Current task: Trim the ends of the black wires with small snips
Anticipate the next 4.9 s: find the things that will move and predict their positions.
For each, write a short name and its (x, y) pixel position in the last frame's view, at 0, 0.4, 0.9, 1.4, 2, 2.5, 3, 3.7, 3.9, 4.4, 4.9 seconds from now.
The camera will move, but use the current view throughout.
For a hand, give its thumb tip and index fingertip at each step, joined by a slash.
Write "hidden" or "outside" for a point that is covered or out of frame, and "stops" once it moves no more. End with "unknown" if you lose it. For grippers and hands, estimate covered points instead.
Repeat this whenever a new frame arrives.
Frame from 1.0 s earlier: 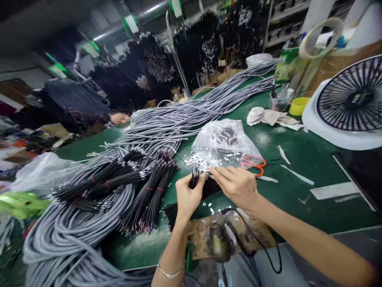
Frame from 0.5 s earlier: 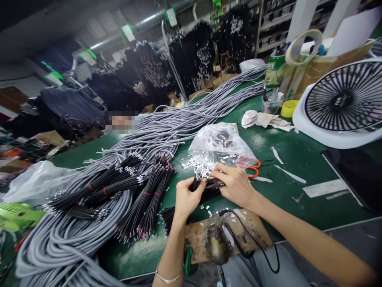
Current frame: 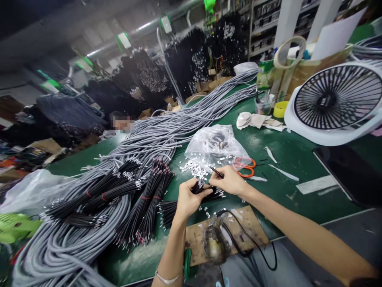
bunch of short black wires: (196, 187) (192, 184) (193, 186) (187, 178) (190, 181) (189, 183) (187, 184) (189, 183) (188, 183) (189, 184) (192, 186)
small black snips: (217, 172) (220, 171) (217, 177) (212, 178) (215, 178) (213, 185) (212, 177) (214, 179) (215, 179) (215, 180) (216, 176)
left hand: (212, 190)/(209, 191) (205, 182)/(204, 189) (208, 183)/(206, 190) (197, 173)/(198, 176) (198, 178)/(196, 185) (197, 178)/(197, 188) (197, 175)/(199, 181) (202, 178)/(200, 178) (201, 178)/(199, 179) (202, 180)/(199, 182) (204, 182)/(205, 191)
right hand: (212, 181)/(213, 185) (209, 175)/(205, 175) (210, 178)/(208, 181) (209, 178)/(202, 174) (208, 177)/(198, 172) (206, 184)/(195, 180) (206, 176)/(201, 165) (205, 177)/(199, 175) (206, 178)/(200, 176) stops

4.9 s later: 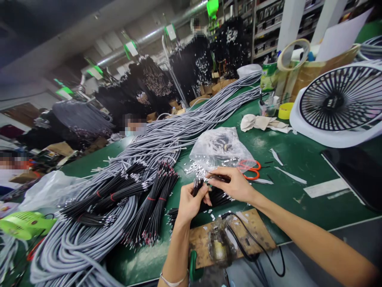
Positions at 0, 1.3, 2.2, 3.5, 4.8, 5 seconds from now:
left hand: (209, 183)/(210, 193) (210, 181)/(207, 186) (207, 181)/(204, 182) (210, 185)/(211, 192) (213, 184)/(211, 186) (213, 185)/(209, 187)

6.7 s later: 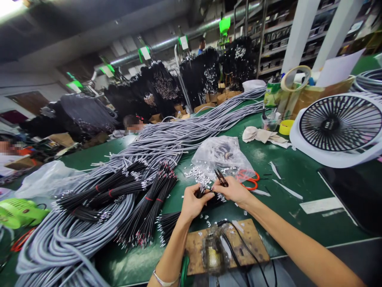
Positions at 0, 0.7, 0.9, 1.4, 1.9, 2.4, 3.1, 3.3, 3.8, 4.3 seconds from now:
bunch of short black wires: (200, 192) (204, 194) (201, 185) (195, 185) (195, 191) (192, 192) (194, 192) stops
small black snips: (221, 179) (228, 178) (221, 178) (222, 198) (224, 185) (221, 186) (223, 183) (225, 181) (225, 182) (226, 185)
left hand: (215, 194)/(209, 197) (216, 194)/(214, 197) (213, 185)/(211, 192) (204, 181)/(205, 185) (206, 187)/(203, 195) (203, 185)/(200, 195) (204, 187)/(206, 198) (208, 189)/(209, 201) (207, 189)/(208, 201) (208, 189)/(206, 196)
right hand: (212, 186)/(214, 192) (222, 175)/(221, 182) (216, 177)/(214, 180) (219, 200)/(224, 203) (214, 182)/(208, 179) (210, 184)/(205, 178) (211, 183)/(207, 179) (211, 183)/(213, 188) (211, 184)/(210, 185) (212, 185)/(214, 190)

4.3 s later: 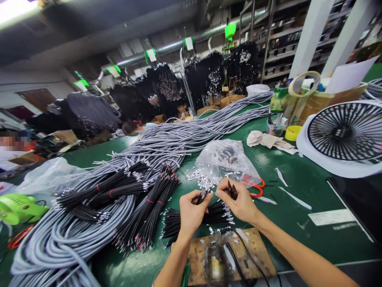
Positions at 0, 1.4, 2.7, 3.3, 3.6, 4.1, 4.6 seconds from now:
bunch of short black wires: (201, 198) (196, 198) (202, 201) (199, 199) (200, 200) (193, 191) (201, 194)
small black snips: (232, 191) (224, 189) (229, 193) (230, 192) (229, 194) (222, 194) (228, 217)
left hand: (212, 194)/(210, 202) (206, 190)/(207, 199) (218, 198)/(212, 206) (212, 193)/(213, 204) (216, 197)/(210, 205) (205, 185)/(206, 190) (212, 190)/(211, 195)
right hand: (217, 190)/(219, 195) (216, 189)/(210, 179) (215, 191)/(218, 198) (216, 190)/(213, 192) (217, 194)/(218, 198) (215, 194)/(212, 195) (228, 225)/(226, 223)

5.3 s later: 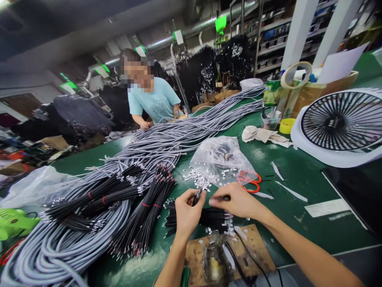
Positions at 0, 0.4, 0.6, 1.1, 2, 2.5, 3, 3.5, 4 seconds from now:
small black snips: (223, 198) (225, 191) (218, 192) (222, 195) (225, 194) (222, 189) (225, 187) (225, 191) (224, 195)
left hand: (205, 191)/(204, 198) (208, 194)/(207, 199) (205, 193)/(203, 195) (207, 194)/(204, 197) (215, 198)/(203, 204) (213, 192)/(213, 202) (206, 192)/(204, 203) (206, 193)/(205, 197) (205, 193)/(203, 196)
right hand: (212, 206)/(213, 209) (212, 191)/(207, 184) (211, 192)/(205, 182) (211, 192)/(203, 189) (212, 192)/(215, 197) (213, 188)/(213, 189) (213, 188)/(210, 187) (215, 191)/(206, 183) (214, 195)/(203, 189)

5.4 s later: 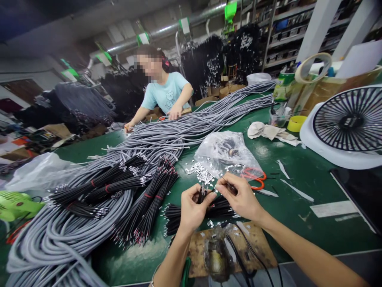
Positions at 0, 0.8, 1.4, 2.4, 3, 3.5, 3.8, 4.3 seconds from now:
left hand: (217, 193)/(208, 200) (214, 189)/(209, 198) (213, 191)/(207, 201) (213, 191)/(207, 198) (211, 189)/(206, 195) (208, 189)/(208, 198) (216, 194)/(213, 208) (217, 194)/(211, 202)
right hand: (217, 185)/(221, 192) (218, 182)/(219, 189) (218, 189)/(211, 186) (219, 188)/(210, 183) (217, 188)/(209, 184) (217, 189)/(210, 188) (215, 194)/(211, 187) (217, 187)/(221, 193)

